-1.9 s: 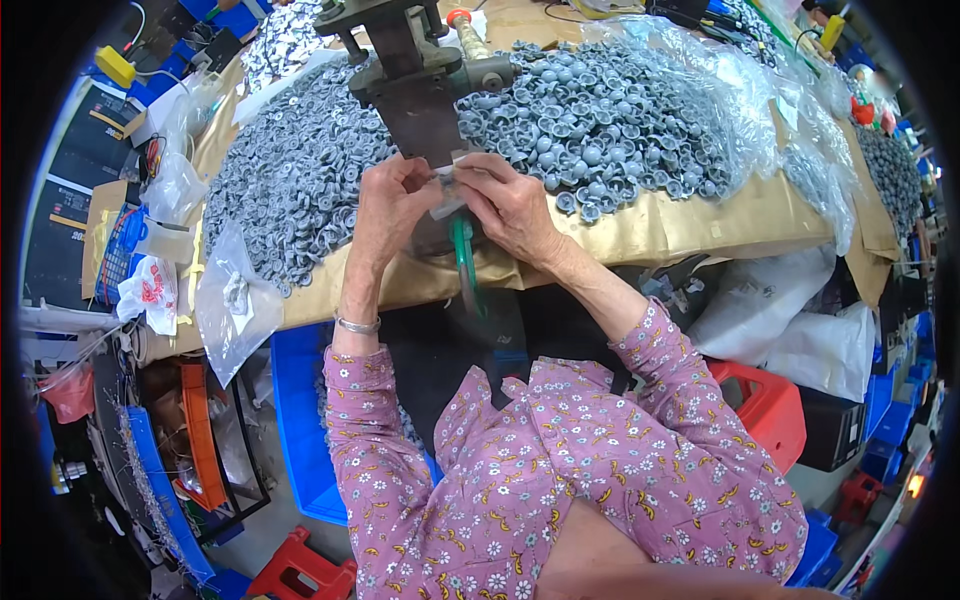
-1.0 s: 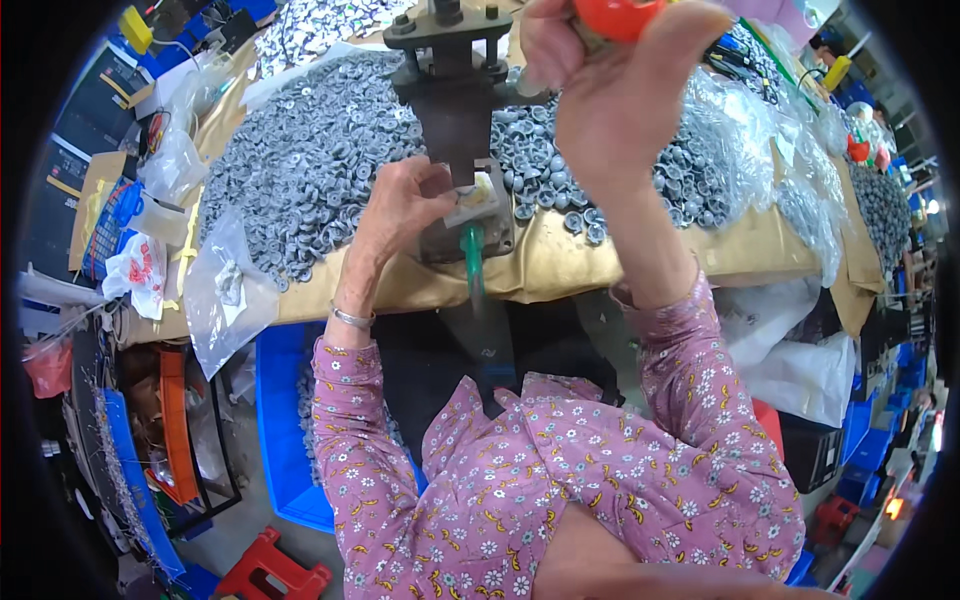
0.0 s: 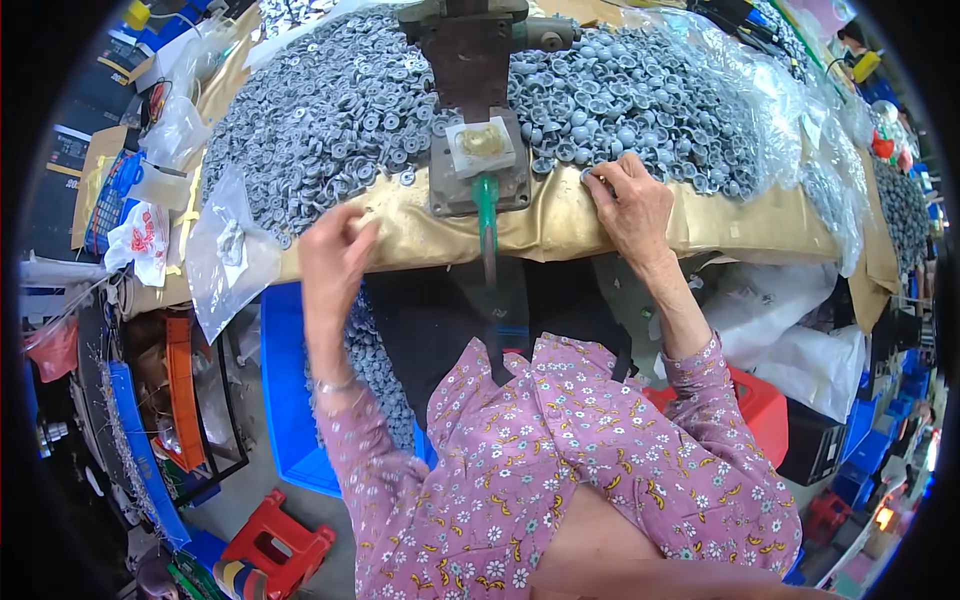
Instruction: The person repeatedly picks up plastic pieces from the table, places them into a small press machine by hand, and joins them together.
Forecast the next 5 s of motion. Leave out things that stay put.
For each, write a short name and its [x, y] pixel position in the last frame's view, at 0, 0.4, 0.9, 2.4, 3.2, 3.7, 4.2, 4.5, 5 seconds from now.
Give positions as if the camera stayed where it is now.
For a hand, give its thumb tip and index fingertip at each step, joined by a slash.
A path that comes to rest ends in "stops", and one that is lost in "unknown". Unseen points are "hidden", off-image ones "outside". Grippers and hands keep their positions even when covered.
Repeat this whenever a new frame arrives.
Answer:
gray plastic cap: [586, 177] [564, 154] [472, 138] [475, 143] [429, 168] [403, 184] hidden hidden hidden
gray plastic disc: hidden hidden hidden [468, 141] [477, 153] [401, 184] hidden hidden hidden
left hand: [375, 224]/[362, 220] [409, 184]/[399, 184] [386, 190]/[367, 214] [458, 145]/[452, 143] [469, 162]/[459, 147] [391, 194]/[385, 196] [355, 306]/[344, 304] [287, 13]/outside [723, 291]/[760, 242]
right hand: [589, 178]/[596, 178] [569, 160]/[575, 155] [479, 140]/[483, 129] [491, 158]/[485, 138] outside [590, 49]/[594, 28] [604, 205]/[611, 190] [611, 205]/[619, 198] [587, 204]/[601, 201]

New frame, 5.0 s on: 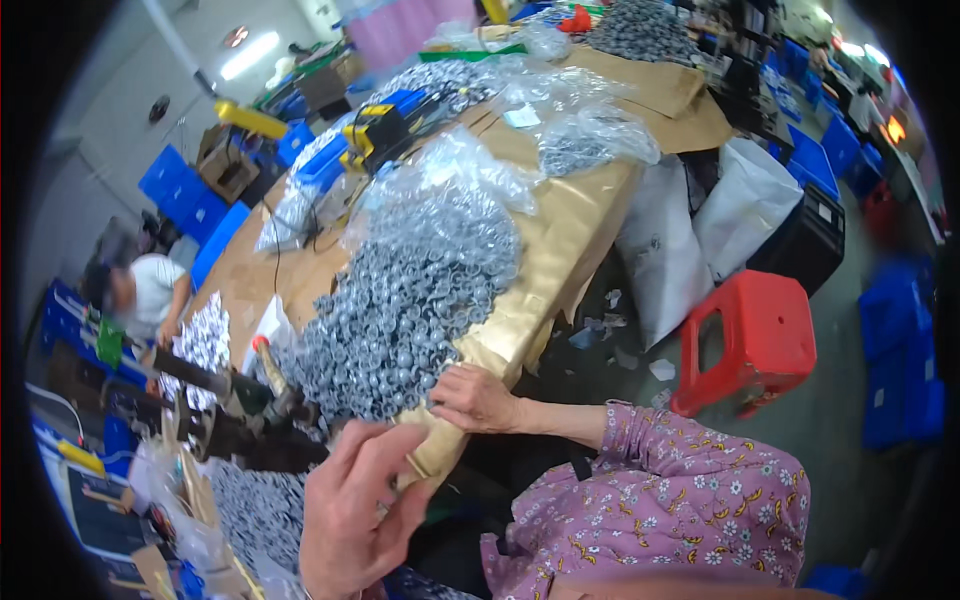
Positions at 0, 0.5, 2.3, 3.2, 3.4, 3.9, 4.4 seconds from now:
left hand: [430, 480]/[419, 434] outside [322, 477]/[285, 474] [331, 491]/[297, 510] [330, 500]/[298, 517] [332, 550]/[328, 556] [372, 530]/[367, 532]
right hand: [436, 413]/[441, 401] [445, 392]/[440, 387] [449, 385]/[444, 380] [447, 387]/[443, 382] [448, 386]/[444, 380] [444, 390]/[450, 383] [443, 405]/[440, 397]

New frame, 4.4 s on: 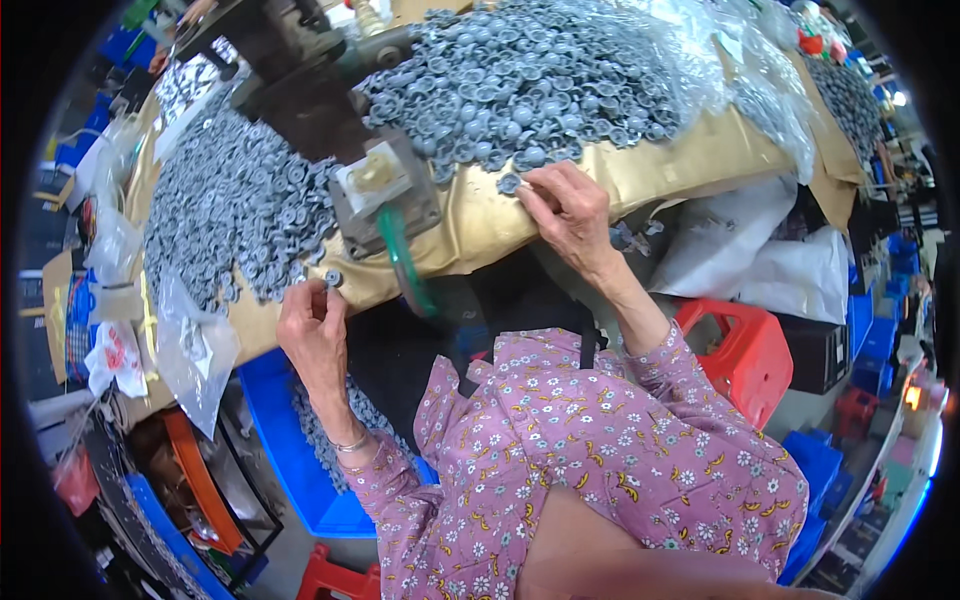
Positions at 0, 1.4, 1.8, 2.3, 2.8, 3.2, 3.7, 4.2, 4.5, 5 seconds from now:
gray plastic cap: [522, 186] hidden hidden [472, 199] [468, 200] [456, 176] [464, 174] [466, 175] [430, 183] [404, 177]
left hand: [330, 293]/[323, 292] [335, 282]/[314, 269] [332, 291]/[324, 290] [338, 286]/[332, 285] [337, 285]/[327, 282] [334, 272]/[314, 282] [334, 274]/[315, 274] [342, 275]/[315, 278] [334, 281]/[314, 277] [333, 287]/[319, 288]
right hand: [522, 194]/[529, 184] [472, 208]/[487, 203] [484, 216]/[480, 199] [481, 208]/[481, 193] [476, 210]/[476, 194] [464, 212]/[465, 196] [462, 213]/[468, 192] [466, 211]/[469, 187] [438, 200]/[439, 175] [389, 191]/[382, 172]

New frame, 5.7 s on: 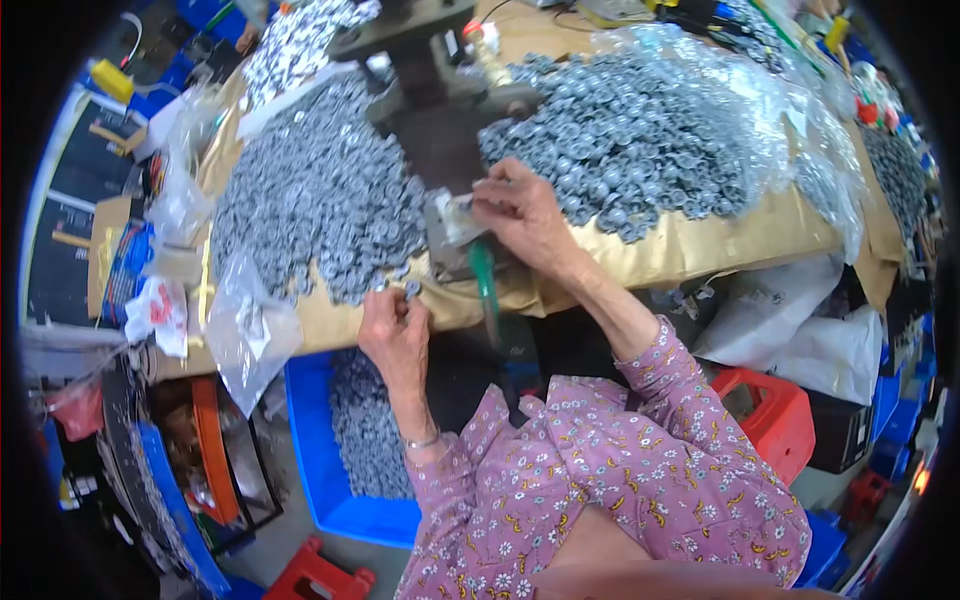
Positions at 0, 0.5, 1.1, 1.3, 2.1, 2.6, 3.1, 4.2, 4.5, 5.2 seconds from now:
press lever with red ball knob: [473, 30] [473, 30] [473, 30] [473, 30] [476, 9] outside [467, 27] stops
gray plastic disc: [411, 288] [406, 282] [458, 200] [457, 199] [457, 187] hidden hidden hidden hidden hidden
gray plastic cap: hidden hidden hidden hidden hidden hidden [638, 208] [643, 219] [595, 213] [467, 200]
left hand: [411, 299]/[405, 299] [411, 294]/[403, 293] [453, 207]/[446, 207] [449, 208]/[442, 210] [448, 200]/[447, 193] [460, 225]/[453, 222] [285, 384]/[282, 391] [363, 282]/[360, 283] [400, 282]/[389, 294] [405, 278]/[400, 273]
right hand: [477, 208]/[471, 192] [485, 210]/[480, 199] [486, 219]/[478, 202] [486, 220]/[477, 201] outside outside [638, 217]/[642, 213] [653, 223]/[645, 212] [607, 216]/[602, 201] [477, 192]/[476, 179]

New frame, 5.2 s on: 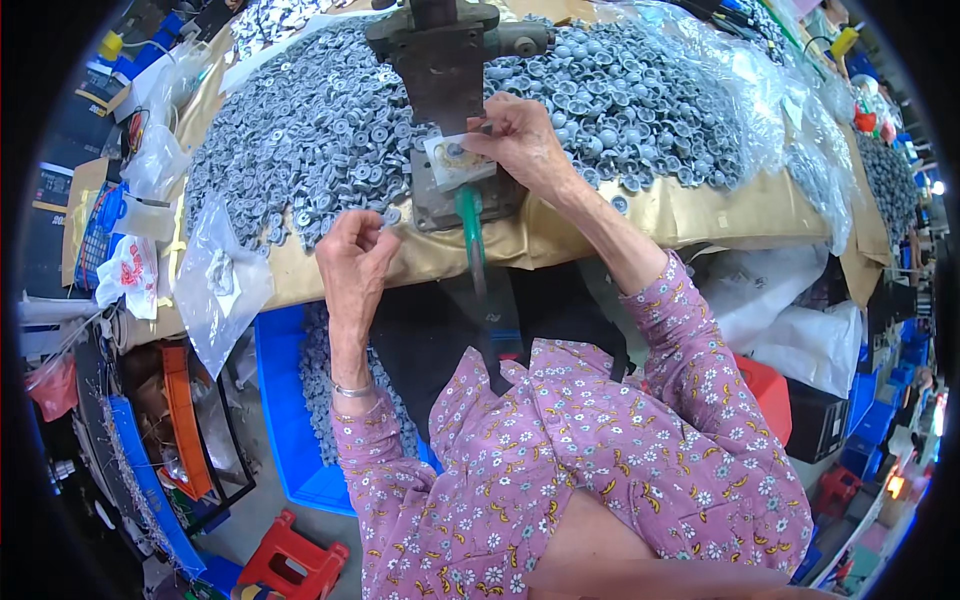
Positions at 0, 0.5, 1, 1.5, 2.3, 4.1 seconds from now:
gray plastic cap: [454, 150] [456, 152] [446, 155] [447, 162] [305, 320] hidden
gray plastic disc: [391, 216] [448, 150] [443, 153] [446, 160] [305, 319] hidden
left hand: [385, 230]/[380, 224] [435, 152]/[430, 145] [430, 162]/[423, 156] [432, 165]/[424, 160] [301, 326]/[294, 327] [357, 244]/[337, 243]
right hand: [466, 143]/[465, 130] [475, 164]/[469, 148] [498, 47]/[484, 59] unknown

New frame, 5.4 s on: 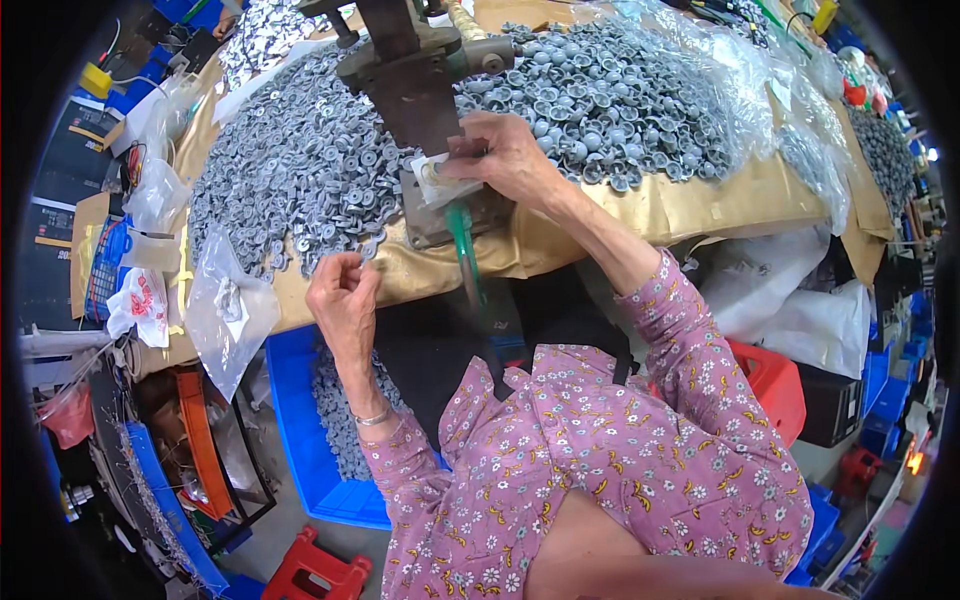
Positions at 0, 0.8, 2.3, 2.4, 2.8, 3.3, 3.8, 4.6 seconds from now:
gray plastic cap: [442, 168] [443, 164] [333, 303] [330, 317] hidden hidden hidden hidden
gray plastic disc: [367, 253] [434, 160] [333, 301] [330, 316] hidden hidden hidden hidden
gray plastic cap: hidden hidden hidden hidden [573, 186] [459, 151] [442, 166] [441, 167]
left hand: [368, 265]/[362, 265] [426, 173]/[419, 169] [331, 306]/[323, 307] [327, 328]/[318, 330] [345, 268]/[331, 268] [368, 267]/[364, 271] [353, 253]/[346, 270] [395, 203]/[387, 198]
right hand: [446, 165]/[452, 150] [457, 185]/[451, 164] [571, 162]/[577, 155] [580, 183]/[589, 176] [580, 189]/[578, 180] [466, 156]/[460, 142] [446, 166]/[447, 150] [454, 179]/[453, 162]

